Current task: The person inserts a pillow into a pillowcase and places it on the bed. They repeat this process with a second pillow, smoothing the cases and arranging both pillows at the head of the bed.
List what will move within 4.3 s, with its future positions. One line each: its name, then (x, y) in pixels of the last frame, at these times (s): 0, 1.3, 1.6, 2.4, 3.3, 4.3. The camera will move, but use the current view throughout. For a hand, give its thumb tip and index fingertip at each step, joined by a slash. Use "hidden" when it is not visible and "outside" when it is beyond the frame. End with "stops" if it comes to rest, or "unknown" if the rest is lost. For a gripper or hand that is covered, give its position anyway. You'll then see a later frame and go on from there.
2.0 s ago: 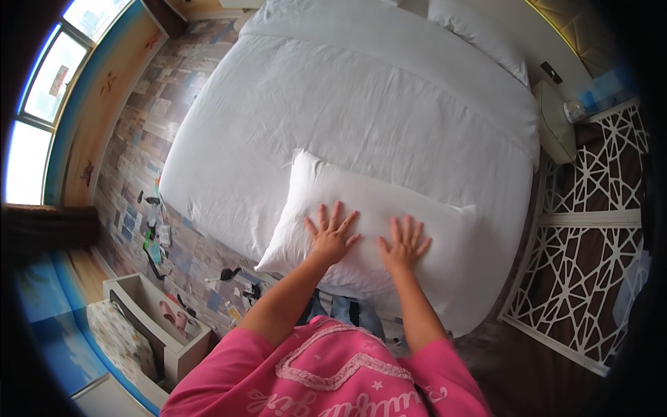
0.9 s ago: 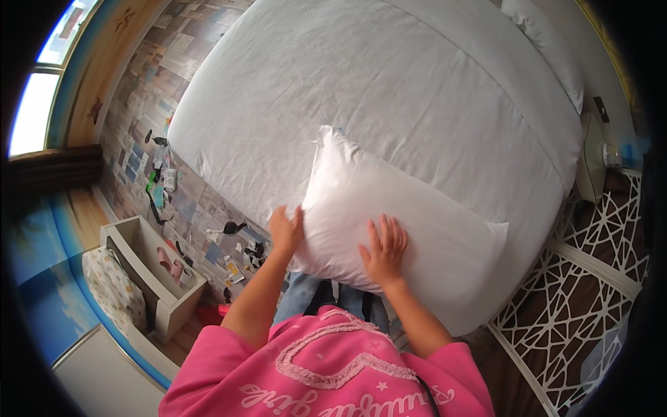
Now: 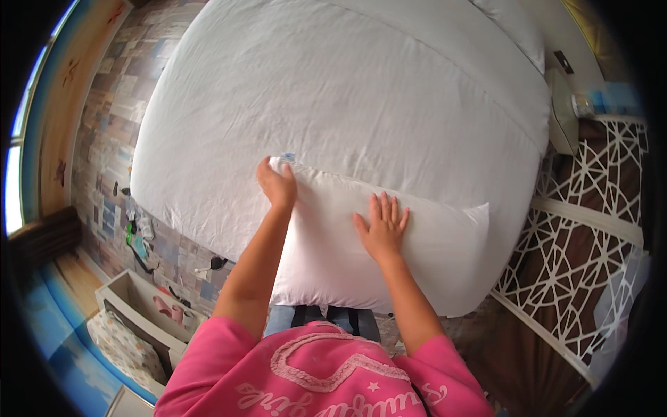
white cased pillow: (375, 248) (385, 240) (385, 240) (385, 240) (380, 240) (213, 307)
left hand: (290, 169)/(278, 163) (413, 273)/(417, 246) (414, 270)/(418, 247) (408, 285)/(423, 264) (298, 237)/(275, 245) (189, 341)/(197, 336)
right hand: (356, 218)/(372, 196) (454, 228)/(467, 220) (459, 253)/(478, 243) (440, 277)/(457, 269) (452, 248)/(465, 244) (296, 298)/(307, 271)

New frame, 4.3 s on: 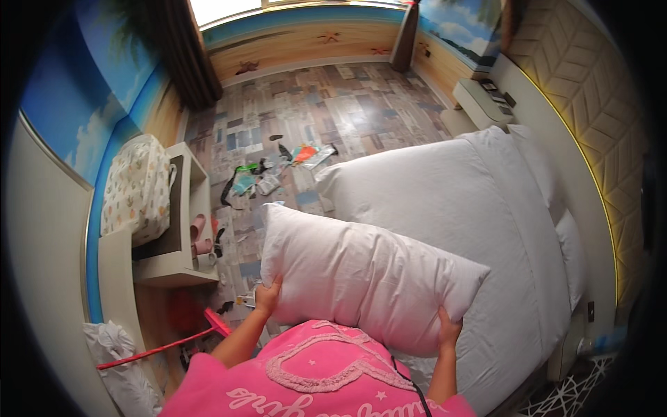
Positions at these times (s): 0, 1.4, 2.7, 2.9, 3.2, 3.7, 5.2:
white cased pillow: (363, 279) (327, 109) (467, 116) (483, 124) (504, 141) (538, 154) (541, 164)
left hand: (280, 277)/(279, 283) (271, 91)/(267, 101) (454, 83)/(444, 87) (484, 90)/(474, 93) (509, 107)/(501, 108) (566, 133)/(563, 133) (546, 136)/(543, 134)
right hand: (441, 310)/(452, 302) (370, 132)/(381, 144) (486, 135)/(486, 145) (492, 145)/(489, 155) (506, 157)/(501, 168) (523, 155)/(518, 163) (532, 147)/(525, 150)

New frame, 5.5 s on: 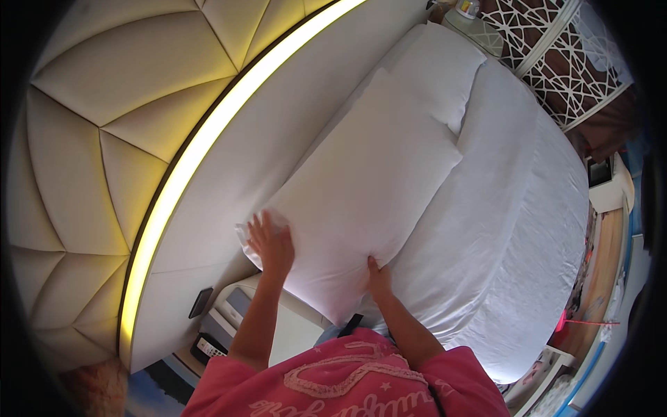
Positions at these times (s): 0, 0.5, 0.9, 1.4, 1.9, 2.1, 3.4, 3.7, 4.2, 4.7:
white cased pillow: (354, 198) (353, 184) (346, 191) (343, 196) (351, 194) (355, 198) (404, 199) stops
left hand: (291, 230)/(272, 214) (341, 250)/(317, 217) (348, 240)/(324, 210) (314, 280)/(308, 281) (322, 282)/(318, 282) (310, 284)/(313, 287) (438, 365)/(434, 360) (444, 347)/(442, 342) (505, 373)/(503, 370) (510, 368)/(507, 364)
right hand: (368, 257)/(371, 260) (340, 203)/(351, 176) (345, 190)/(354, 166) (345, 195)/(353, 170) (314, 236)/(320, 206) (320, 248)/(324, 220) (435, 410)/(431, 406) (436, 416)/(432, 415) outside (511, 406)/(508, 407)

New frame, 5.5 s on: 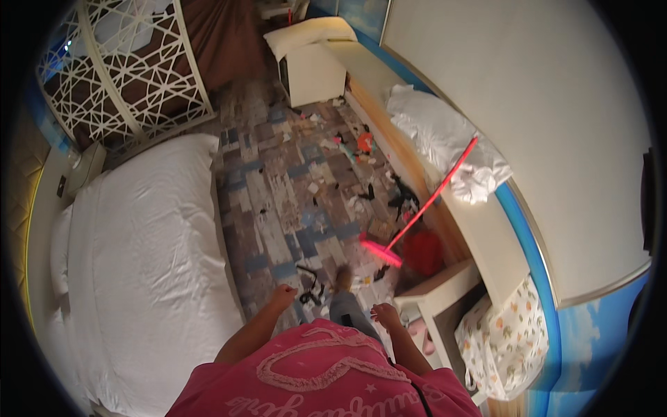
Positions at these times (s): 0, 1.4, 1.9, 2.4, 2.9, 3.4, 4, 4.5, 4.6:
white pillowcase: (422, 120) (422, 120) (402, 98) (425, 47) (407, 24) (361, 25) (310, 24) (282, 30) (278, 37)
white linen cloth: (464, 156) (464, 156) (435, 135) (459, 122) (426, 104) (426, 104) (426, 104) hidden hidden
left hand: (297, 290)/(293, 294) (379, 107)/(378, 108) (402, 101)/(399, 100) (429, 39)/(430, 42) (398, 29)/(398, 31) (337, 16)/(335, 22) (289, 24)/(289, 29) (306, 36)/(304, 38) (305, 39)/(302, 42)
right hand: (373, 306)/(372, 309) (386, 125)/(396, 110) (418, 118)/(426, 122) (455, 107)/(463, 109) (395, 76)/(404, 74) (379, 55)/(377, 54) (331, 42)/(331, 45) (299, 38)/(293, 45) (292, 45)/(288, 51)

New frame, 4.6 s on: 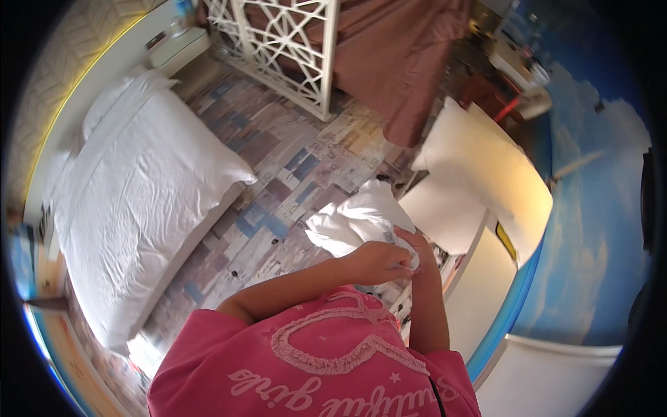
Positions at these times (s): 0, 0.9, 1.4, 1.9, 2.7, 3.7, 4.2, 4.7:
white pillowcase: (363, 219) (401, 176) (410, 181) (431, 172) (353, 160) (406, 172) (429, 180) (427, 210)
bare cream pillow: (488, 172) (488, 172) (488, 172) (488, 172) (488, 172) (484, 171) (458, 165) (458, 146)
left hand: (407, 272)/(401, 265) (402, 183)/(395, 184) (399, 176)/(394, 177) (405, 198)/(402, 196) (376, 154)/(383, 155) (439, 168)/(433, 180) (451, 163)/(447, 174) (428, 160)/(428, 177)
right hand: (406, 224)/(395, 219) (425, 168)/(403, 171) (436, 168)/(425, 170) (474, 164)/(455, 151) (385, 194)/(387, 184) (470, 162)/(476, 153) (481, 158)/(492, 150) (491, 141)/(496, 145)

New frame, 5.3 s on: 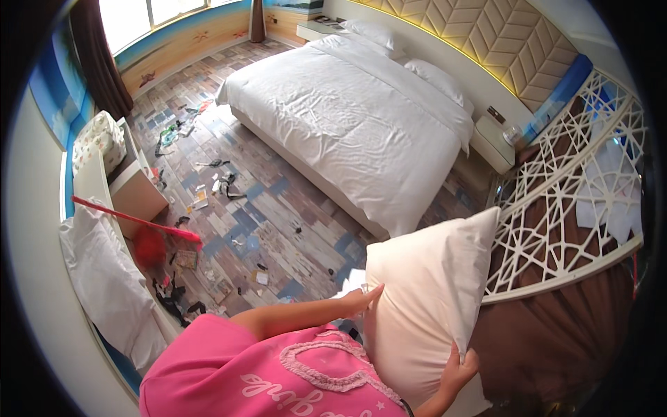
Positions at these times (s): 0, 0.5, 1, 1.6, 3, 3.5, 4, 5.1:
white pillowcase: (352, 286) (307, 209) (297, 108) (302, 61) (335, 72) (337, 86) (332, 80) (327, 99)
bare cream pillow: (427, 308) (383, 151) (352, 93) (359, 88) (353, 45) stops
left hand: (381, 285)/(367, 308) (319, 191)/(322, 199) (290, 94)/(298, 97) (291, 46)/(297, 50) (310, 74)/(308, 78) (315, 84)/(315, 86) (301, 72)/(301, 85) (308, 105)/(303, 105)
right hand: (454, 344)/(460, 359) (424, 188)/(436, 197) (390, 119)/(396, 124) (380, 102)/(388, 109) (366, 74)/(364, 72) (365, 90)/(368, 89) (362, 75)/(360, 79) (352, 105)/(350, 103)

